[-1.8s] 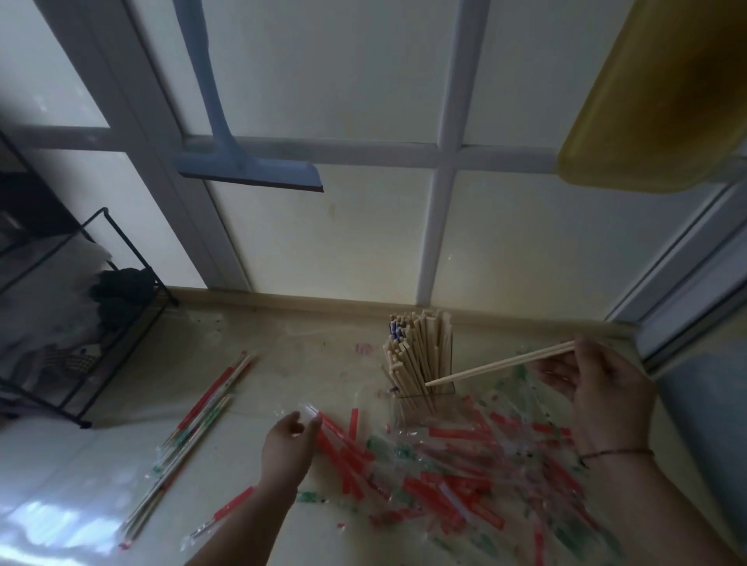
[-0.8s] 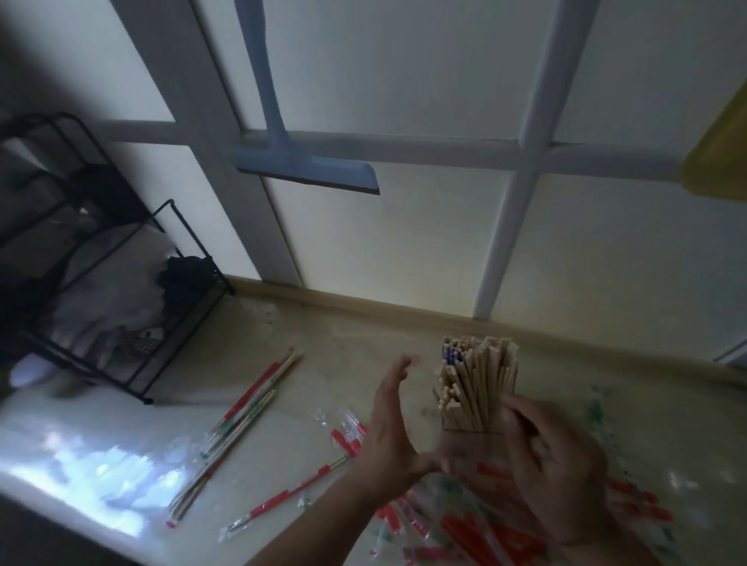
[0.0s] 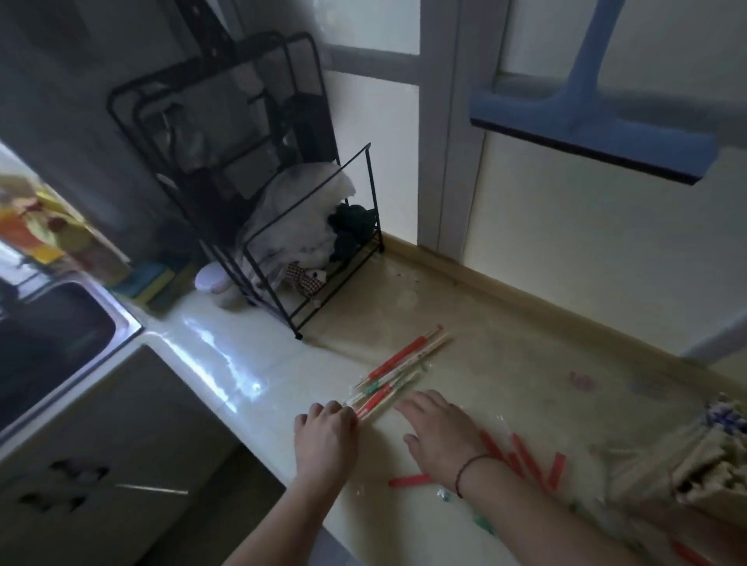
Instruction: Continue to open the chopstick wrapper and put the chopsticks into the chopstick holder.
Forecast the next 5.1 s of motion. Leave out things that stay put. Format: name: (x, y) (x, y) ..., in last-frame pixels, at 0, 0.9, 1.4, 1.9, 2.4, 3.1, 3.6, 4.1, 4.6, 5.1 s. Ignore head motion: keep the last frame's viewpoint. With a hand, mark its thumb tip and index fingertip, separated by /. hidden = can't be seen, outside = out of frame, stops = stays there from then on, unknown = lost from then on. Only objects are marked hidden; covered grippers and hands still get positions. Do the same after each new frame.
wooden chopstick pair with green-print sleeve: (371, 405) (449, 401) (665, 521) outside outside outside outside outside outside outside
clear green-print wrapper: (371, 405) (446, 399) (635, 497) outside (688, 558) (662, 542) (649, 542) (588, 481) (446, 395) (462, 408)
left hand: (352, 415)/(354, 414) (426, 365)/(430, 357) (664, 475)/(659, 479) (707, 508)/(696, 522) (694, 459)/(695, 479) (681, 456)/(689, 473) (684, 483)/(694, 502) (563, 394)/(573, 403) (443, 378)/(451, 386) (700, 501)/(721, 507)
right hand: (403, 429)/(390, 393) (481, 463)/(481, 483) outside outside outside outside outside outside outside (611, 526)/(617, 515)

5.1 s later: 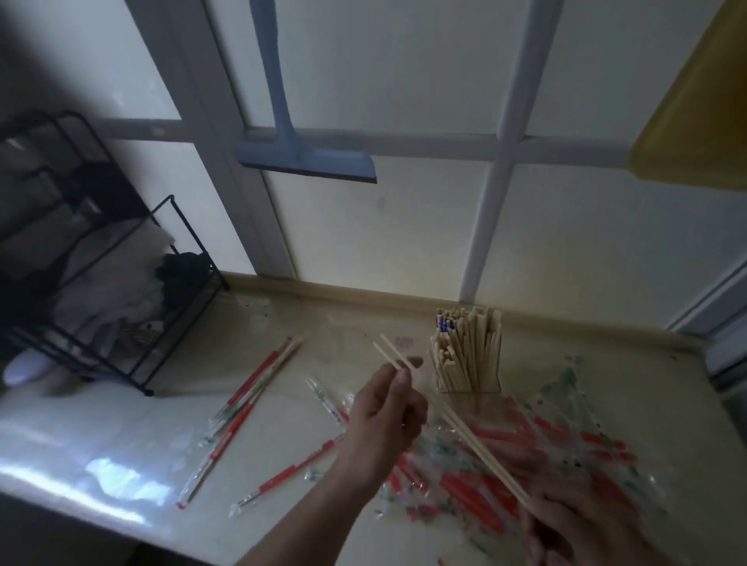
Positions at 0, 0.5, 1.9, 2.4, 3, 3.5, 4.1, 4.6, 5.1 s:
wooden chopstick pair with green-print sleeve: (455, 422) (452, 394) hidden hidden hidden hidden hidden hidden hidden
wooden chopstick pair with red-band sleeve: (217, 453) (217, 453) (217, 453) (228, 430) (245, 417) (401, 402) (494, 439) (536, 421) (531, 429)
clear wrapper with red band: (217, 453) (217, 453) (217, 453) (228, 430) (242, 417) (393, 403) (489, 444) (530, 424) (528, 431)
left hand: (402, 371)/(424, 373) (393, 384)/(404, 395) (308, 417)/(305, 412) (219, 448)/(223, 446) (209, 413)/(219, 412) (329, 425)/(324, 412) (443, 504)/(443, 508) (458, 475)/(455, 480) (491, 481)/(496, 502)
right hand: (426, 434)/(435, 426) (530, 407)/(524, 413) (416, 341)/(413, 338) (248, 422)/(241, 400) (297, 412)/(297, 423) (454, 381)/(452, 402) (521, 388)/(517, 399) (588, 369)/(582, 385) (562, 358)/(563, 380)

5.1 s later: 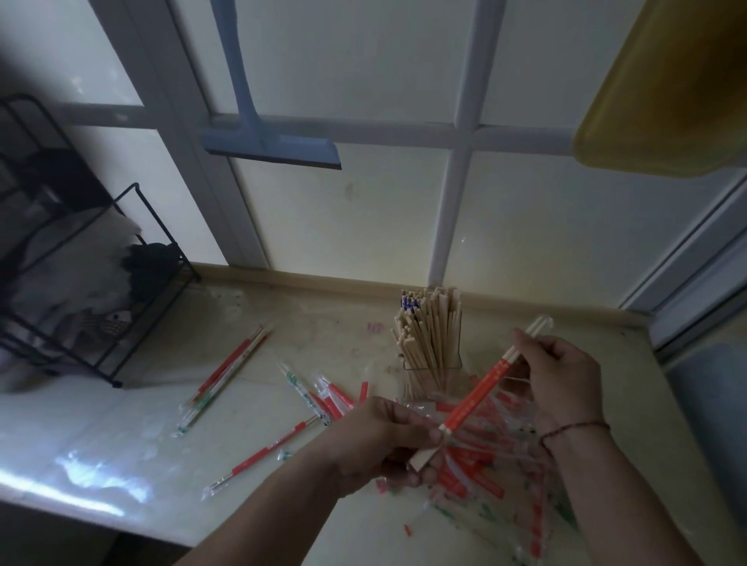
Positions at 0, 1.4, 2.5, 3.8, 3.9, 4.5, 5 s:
wooden chopstick pair with red-band sleeve: (481, 392) (364, 363) (350, 363) (295, 332) (345, 340) (536, 281) (437, 321)
clear wrapper with red band: (479, 394) (352, 345) (358, 373) (490, 472) hidden hidden hidden
left hand: (443, 439)/(446, 457) (371, 348)/(388, 349) (338, 330)/(367, 339) (211, 304)/(228, 296) (256, 312)/(271, 304) (402, 357)/(408, 372) (420, 343)/(423, 345)
right hand: (512, 330)/(513, 350) (393, 423)/(391, 453) (400, 434)/(400, 460) (492, 487)/(500, 482) (474, 458)/(480, 423) (581, 260)/(569, 268) (432, 300)/(435, 299)

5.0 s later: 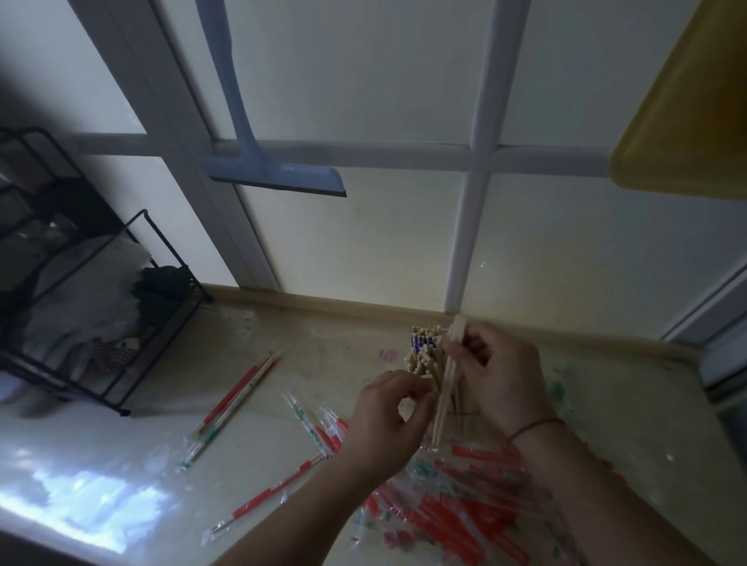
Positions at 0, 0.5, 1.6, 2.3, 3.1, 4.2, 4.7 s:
wooden chopstick pair with green-print sleeve: (228, 412) (228, 412) (229, 398) (250, 393) (416, 454) (458, 495) (423, 497)
clear green-print wrapper: (228, 412) (228, 412) (230, 399) (256, 393) (419, 448) (459, 479) (423, 451)
left hand: (431, 392)/(435, 394) (434, 393)/(437, 390) (219, 416)/(219, 401) (231, 446)/(235, 457) (386, 521)/outside (463, 506)/(487, 540) (428, 449)/(452, 479)
right hand: (444, 344)/(448, 343) (444, 342)/(446, 346) (259, 414)/(254, 397) (283, 354)/(281, 357) (427, 413)/(423, 421) (458, 344)/(459, 368) (414, 359)/(415, 374)

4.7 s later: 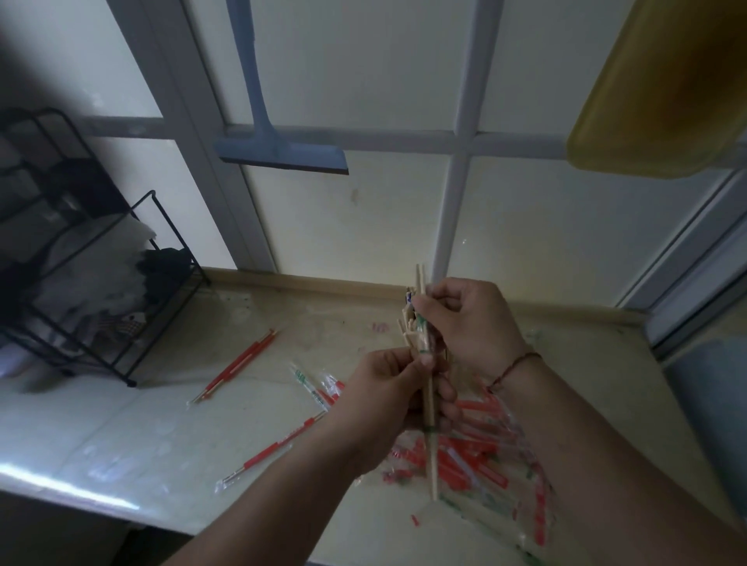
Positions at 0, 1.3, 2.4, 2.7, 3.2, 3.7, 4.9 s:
wooden chopstick pair with green-print sleeve: (427, 379) (508, 350) (442, 319) (433, 333) hidden hidden hidden
clear green-print wrapper: (425, 356) (304, 379) (286, 388) stops
wooden chopstick with long red sleeve: (236, 366) (236, 366) (236, 366) (236, 366) (249, 356) (253, 372) (314, 408)
long red wrapper: (236, 366) (236, 366) (236, 366) (236, 366) (249, 356) (253, 372) (314, 408)
red-wrapped chopstick: (228, 371) (228, 371) (228, 371) (228, 371) (241, 354) (242, 373) (301, 401)
left hand: (428, 355)/(447, 375) (329, 379)/(326, 384) (419, 336)/(412, 338) (418, 344)/(410, 345) (243, 371)/(235, 361) (225, 394)/(230, 396) (299, 406)/(293, 412)
right hand: (415, 292)/(415, 304) (593, 355)/(598, 372) (460, 280)/(472, 277) (412, 317)/(432, 311) (307, 277)/(327, 292) (268, 332)/(282, 337) (356, 384)/(354, 391)

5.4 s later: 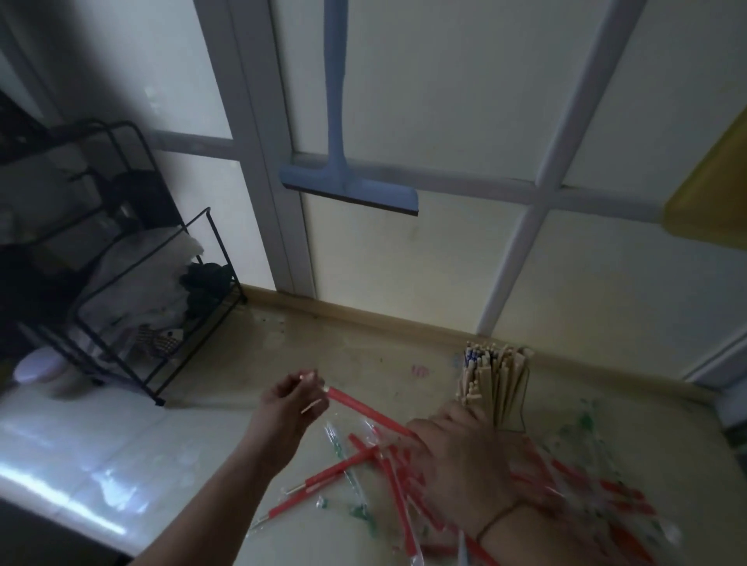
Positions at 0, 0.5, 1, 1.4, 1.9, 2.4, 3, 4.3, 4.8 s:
wooden chopstick with long red sleeve: (371, 413) (449, 421) (493, 434) (463, 419) (494, 394) (590, 380) hidden hidden hidden
long red wrapper: (371, 413) (452, 423) (516, 465) (519, 491) (629, 493) hidden hidden hidden hidden
red-wrapped chopstick: (336, 469) (336, 469) (336, 469) (336, 469) (336, 469) (336, 469) (336, 469) (417, 408) (420, 422)
left hand: (313, 381)/(322, 380) (387, 348)/(405, 353) (452, 385)/(471, 398) (367, 337)/(393, 341) (389, 319)/(413, 317) (538, 337)/(540, 314) (470, 385)/(474, 375) (380, 397)/(336, 344) (386, 364)/(409, 370)
right hand: (404, 439)/(409, 449) (482, 486)/(477, 505) (496, 495)/(502, 534) (529, 545)/outside (586, 497)/(580, 470) (516, 378)/(512, 365) (484, 398)/(490, 377) (439, 476)/(442, 480) (437, 498)/(431, 502)

